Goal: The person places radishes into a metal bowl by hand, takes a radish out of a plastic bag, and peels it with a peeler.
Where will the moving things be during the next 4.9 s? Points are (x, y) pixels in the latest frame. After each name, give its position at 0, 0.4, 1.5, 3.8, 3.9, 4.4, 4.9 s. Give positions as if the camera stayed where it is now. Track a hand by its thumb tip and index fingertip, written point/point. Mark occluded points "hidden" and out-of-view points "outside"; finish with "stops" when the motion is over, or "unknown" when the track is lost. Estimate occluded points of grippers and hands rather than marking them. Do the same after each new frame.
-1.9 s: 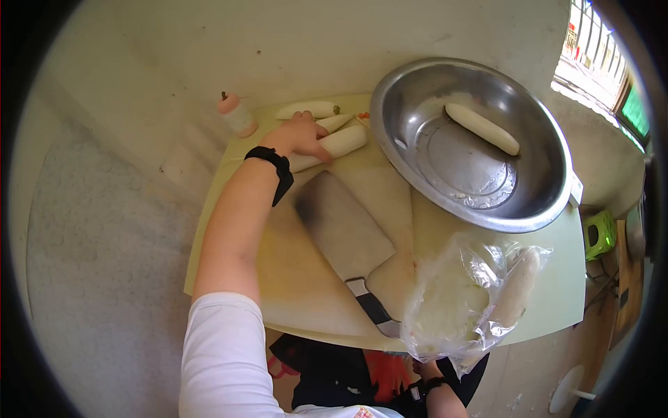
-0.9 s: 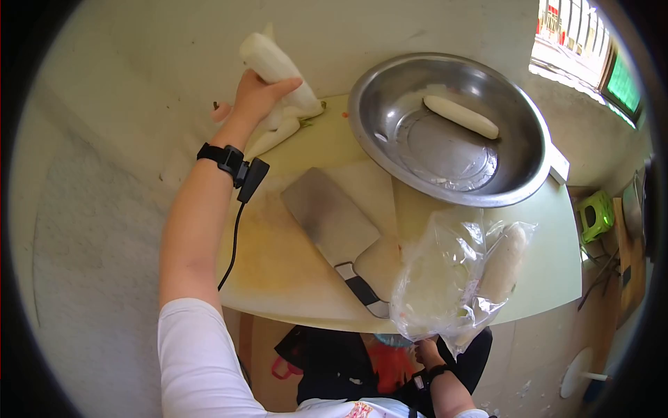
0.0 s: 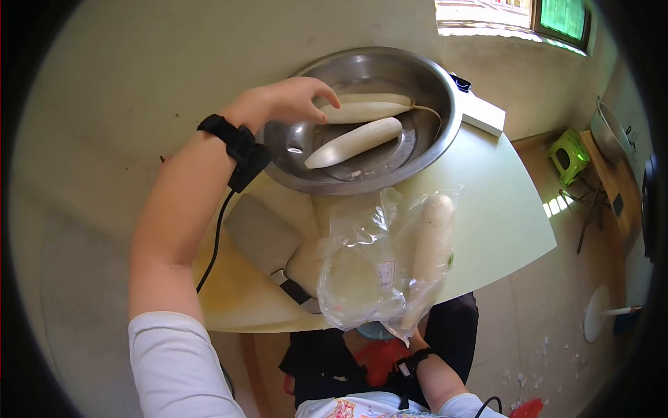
short peeled white radish with a green stem: (209, 176) (209, 176) (210, 161) (354, 129) stops
tapered peeled white radish: (226, 148) (226, 148) (226, 148) (232, 145) (233, 146) (223, 146) (338, 85)
left hand: (319, 127)/(333, 112) (215, 159)/(216, 136) (215, 176)/(207, 169) (234, 162)/(224, 135) (235, 160)/(226, 136) (230, 154)/(218, 144) (365, 64)/(336, 62)

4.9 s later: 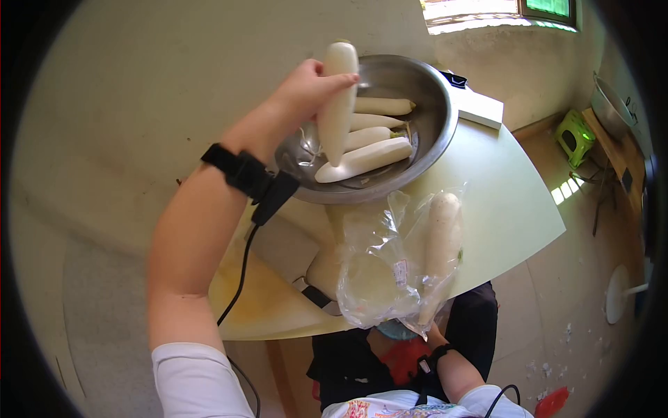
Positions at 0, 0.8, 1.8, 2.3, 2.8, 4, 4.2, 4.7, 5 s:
tapered peeled white radish: (337, 100) (410, 129) stops
large unpeeled white radish: (441, 246) (441, 246) (439, 259) (432, 268) (429, 308) (418, 362) (408, 363) (406, 371) (415, 381)
clear plastic bag: (395, 263) (395, 263) (401, 254) (400, 259) (400, 329) (401, 365) (404, 363) (380, 385) (376, 400)
metal peeler: hidden hidden (497, 263) (480, 241) (484, 324) (481, 361) (484, 355) (497, 360) (461, 375)
left hand: (359, 78)/(332, 78) (402, 101)/(388, 100) (427, 244)/(411, 199) (465, 259)/(451, 251) (447, 349)/(431, 285) (410, 388)/(418, 357) (402, 396)/(411, 357) (392, 397)/(403, 369) (401, 403)/(413, 379)
right hand: (414, 323)/(413, 326) (416, 318)/(414, 323) (479, 278)/(474, 272) (460, 257)/(458, 256) (473, 338)/(465, 330) (473, 360)/(468, 362) (477, 355)/(472, 356) (479, 364)/(481, 353) (433, 388)/(438, 381)

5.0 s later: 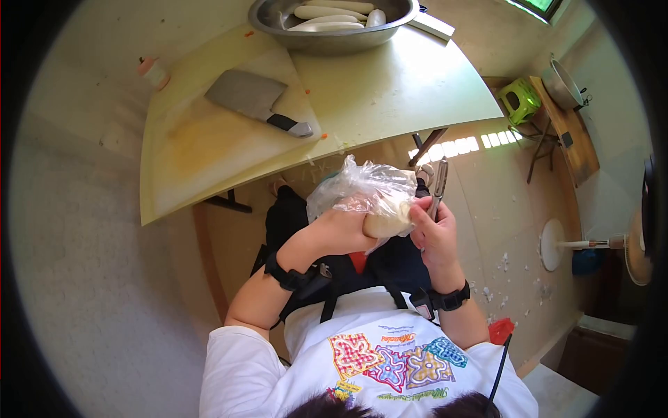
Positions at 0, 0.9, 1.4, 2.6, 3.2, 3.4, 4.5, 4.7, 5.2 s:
large unpeeled white radish: (386, 217) (278, 215) (228, 222) (326, 211) (349, 210) (348, 220) (352, 231) (351, 230) (347, 228)
clear plastic bag: (365, 194) (356, 211) (346, 191) (334, 185) stops
metal peeler: (438, 189) (419, 186) (390, 189) (382, 190) (373, 216) (361, 232) (361, 230) (361, 229) (357, 226)
left hand: (380, 236)/(388, 205) (305, 238)/(282, 190) (238, 233)/(213, 200) (321, 198)/(330, 193) (363, 227)/(352, 191) (358, 236)/(351, 201) (358, 244)/(354, 214) (358, 244)/(354, 213) (353, 243)/(348, 213)
right hand: (414, 206)/(415, 204) (403, 191)/(403, 195) (378, 191)/(380, 195) (384, 181)/(373, 190) (378, 228)/(374, 209) (370, 238)/(372, 225) (369, 238)/(373, 230) stops

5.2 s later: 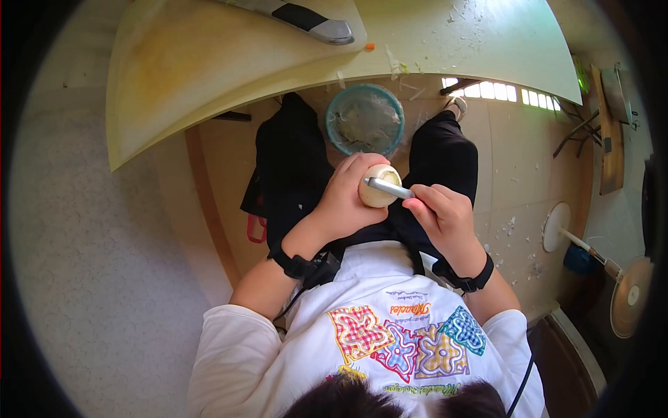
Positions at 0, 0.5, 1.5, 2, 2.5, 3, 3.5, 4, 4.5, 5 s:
metal peeler: (395, 189) (401, 181) (404, 178) (434, 157) (414, 185) (421, 170) (420, 165) (424, 171) (404, 205) (387, 211)
left hand: (382, 207)/(386, 166) (385, 210)/(388, 170) (386, 207)/(388, 168) (393, 212)/(401, 169) (390, 202)/(389, 157) (381, 222)/(387, 161) (388, 232)/(410, 168) (387, 221)/(395, 157) (381, 210)/(384, 167) (374, 216)/(378, 176)
right hand: (405, 205)/(413, 194) (407, 198)/(417, 189) (411, 189)/(417, 183) (444, 164)/(434, 175) (425, 204)/(428, 197) (427, 193)/(431, 183) (428, 188)/(432, 176) (430, 196)/(435, 183) (408, 221)/(415, 209) (396, 226)/(402, 216)

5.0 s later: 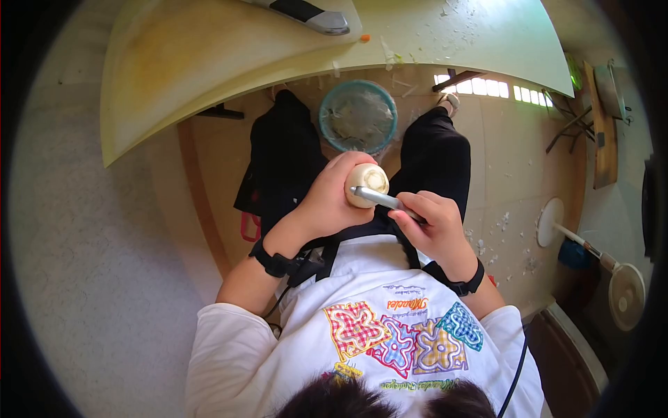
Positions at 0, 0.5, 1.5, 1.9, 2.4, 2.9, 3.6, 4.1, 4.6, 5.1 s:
large unpeeled white radish: (366, 185) (362, 188) (366, 193) (366, 193) (374, 230) (374, 193) (373, 197) (370, 201) (369, 198) (363, 199)
metal peeler: (383, 200) (383, 183) (387, 187) (388, 185) (425, 146) (430, 170) (386, 211) (390, 193) (389, 189) (427, 168)
left hand: (370, 206)/(374, 165) (365, 212)/(368, 171) (366, 219)/(372, 177) (367, 218)/(372, 175) (373, 253)/(390, 210) (380, 219)/(389, 173) (371, 218)/(380, 177) (369, 218)/(376, 178) (369, 216)/(370, 175) (367, 217)/(363, 177)
right hand: (392, 214)/(398, 205) (390, 200)/(396, 190) (392, 204)/(399, 194) (392, 202)/(399, 193) (432, 165)/(429, 166) (429, 190)/(429, 187) (398, 225)/(406, 210) (398, 210)/(407, 200) (396, 206)/(405, 196) (434, 187)/(433, 187)

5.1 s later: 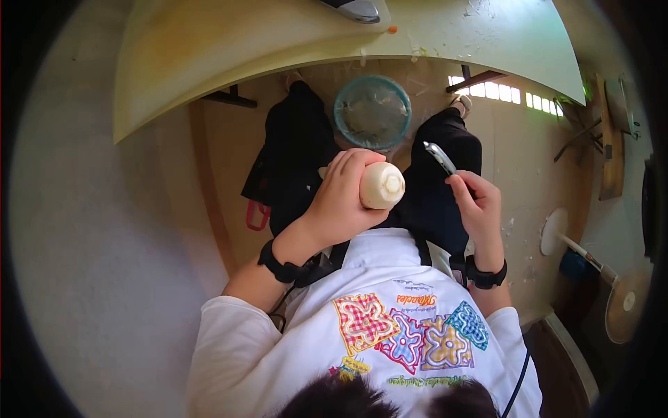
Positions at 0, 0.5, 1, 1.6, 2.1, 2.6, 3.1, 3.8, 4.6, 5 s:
large unpeeled white radish: (381, 186) (381, 184) (386, 196) (383, 196) (379, 191) (375, 185) (346, 200) (365, 201) (381, 207) (384, 219)
metal peeler: (444, 161) (396, 203) (397, 191) (398, 212) (403, 185) (402, 177) (433, 158) (401, 220) (396, 237) (412, 217)
left hand: (384, 205)/(384, 164) (388, 208)/(383, 159) (385, 215)/(393, 176) (385, 220)/(389, 174) (382, 211)/(383, 171) (379, 201)/(376, 165) (362, 224)/(353, 178) (382, 227)/(375, 176) (399, 235)/(391, 184) (395, 241)/(397, 193)
right hand: (450, 180)/(449, 181) (405, 218)/(414, 202) (407, 209)/(415, 197) (409, 223)/(416, 211) (411, 202)/(418, 194) (407, 196)/(414, 187) (438, 170)/(435, 179) (407, 234)/(417, 220) (406, 250)/(416, 236) (417, 235)/(426, 223)

